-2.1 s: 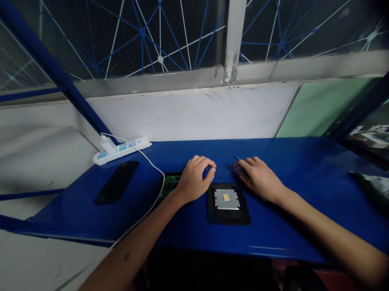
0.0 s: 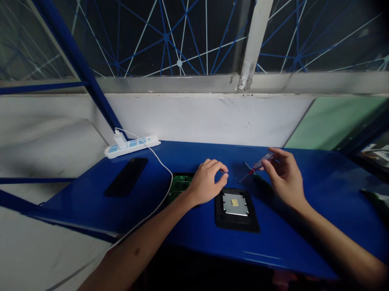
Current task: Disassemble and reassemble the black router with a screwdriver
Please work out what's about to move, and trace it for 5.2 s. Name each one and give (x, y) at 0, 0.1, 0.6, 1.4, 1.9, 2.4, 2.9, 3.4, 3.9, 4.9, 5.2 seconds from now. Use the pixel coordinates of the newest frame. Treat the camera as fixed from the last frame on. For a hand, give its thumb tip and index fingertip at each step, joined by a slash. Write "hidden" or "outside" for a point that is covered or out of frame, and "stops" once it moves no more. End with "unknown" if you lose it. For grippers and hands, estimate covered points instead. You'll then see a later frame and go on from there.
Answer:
left hand: (225, 174)/(227, 175) (229, 180)/(230, 180) (238, 200)/(239, 197) (237, 201)/(242, 198) (231, 199)/(243, 200) (231, 200)/(243, 199) (233, 199)/(242, 199) (231, 200)/(245, 200) stops
right hand: (264, 162)/(268, 150) (265, 161)/(268, 150) (263, 162)/(265, 152) (260, 164)/(261, 155) stops

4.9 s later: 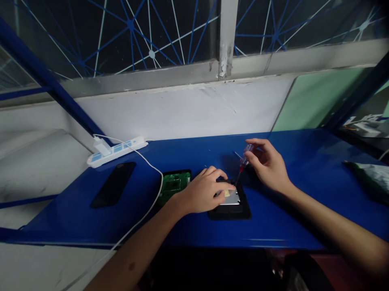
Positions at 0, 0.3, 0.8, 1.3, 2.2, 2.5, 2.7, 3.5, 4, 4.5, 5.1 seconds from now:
left hand: (223, 191)/(236, 190) (223, 192)/(235, 190) (225, 193)/(232, 190) (232, 202)/(231, 188) (236, 211)/(230, 187) (235, 219)/(228, 187) (233, 229)/(228, 185) (232, 222)/(231, 178) (234, 225)/(230, 177) stops
right hand: (246, 154)/(246, 143) (246, 154)/(246, 143) (245, 158)/(244, 145) (246, 165)/(239, 149) (244, 166)/(237, 150) (243, 166)/(238, 148) (242, 167)/(238, 151) (247, 160)/(239, 145) (250, 159)/(240, 144) (248, 161)/(239, 147) (244, 163)/(239, 150)

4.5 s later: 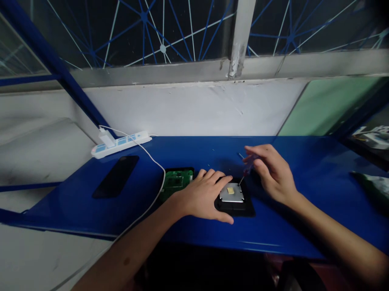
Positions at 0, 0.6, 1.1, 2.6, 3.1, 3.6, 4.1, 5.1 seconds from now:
screwdriver with clear purple and red handle: (247, 167) (248, 167) (247, 168) (244, 161) (237, 167) (237, 167) (238, 166) (248, 161)
left hand: (236, 226)/(234, 178) (234, 226)/(233, 178) (235, 226)/(233, 179) (215, 166)/(216, 157) (207, 164)/(214, 161) (209, 165)/(215, 163) (209, 166)/(216, 165) (218, 177)/(224, 177)
right hand: (254, 163)/(246, 149) (251, 165)/(247, 151) (252, 164)/(247, 150) (247, 163)/(251, 153) (239, 169)/(245, 163) (240, 169)/(244, 162) (240, 169)/(244, 161) (252, 156)/(254, 147)

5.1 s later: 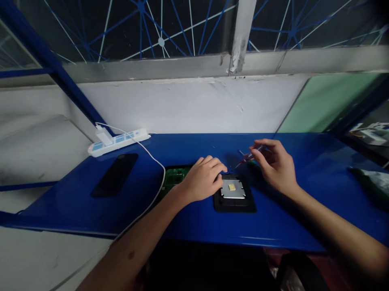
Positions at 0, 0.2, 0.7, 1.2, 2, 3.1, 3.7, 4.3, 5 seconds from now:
screwdriver with clear purple and red handle: (249, 157) (249, 157) (248, 158) (250, 157) (251, 169) stops
left hand: (219, 174)/(225, 174) (219, 174)/(225, 174) (221, 177)/(225, 177) (221, 177)/(225, 176) (231, 188)/(232, 184) (241, 208)/(243, 197) (241, 208)/(244, 196) (242, 206)/(239, 194) (242, 209)/(239, 194)
right hand: (253, 152)/(255, 143) (252, 153)/(254, 144) (250, 154)/(251, 145) (256, 150)/(258, 140) (249, 155)/(247, 148) stops

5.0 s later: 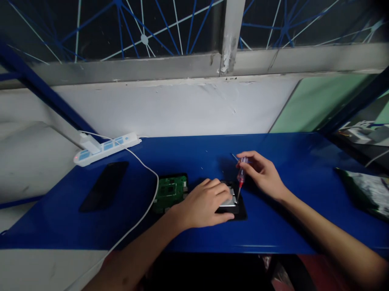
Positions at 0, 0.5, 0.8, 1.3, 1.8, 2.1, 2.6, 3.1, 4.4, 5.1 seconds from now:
left hand: (234, 218)/(231, 202) (232, 219)/(231, 204) (233, 219)/(233, 205) (236, 224)/(238, 208) (234, 220)/(235, 206) stops
right hand: (241, 163)/(237, 158) (240, 162)/(237, 156) (241, 161)/(238, 156) (241, 160)/(238, 155) (242, 160)/(239, 154) (242, 161)/(239, 155) (240, 162)/(237, 156) (240, 161)/(238, 156) (241, 165)/(239, 157) (242, 173)/(236, 160)

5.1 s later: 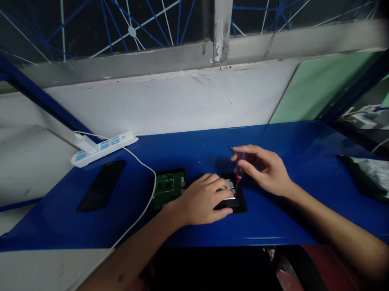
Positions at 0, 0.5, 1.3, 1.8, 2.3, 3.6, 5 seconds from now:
left hand: (232, 212)/(232, 199) (235, 230)/(228, 192) (234, 220)/(226, 177) stops
right hand: (239, 164)/(232, 151) (240, 172)/(236, 149) (243, 170)/(241, 158) (241, 173)/(233, 157) (243, 170)/(233, 153) (236, 175)/(233, 153) (248, 169)/(233, 155)

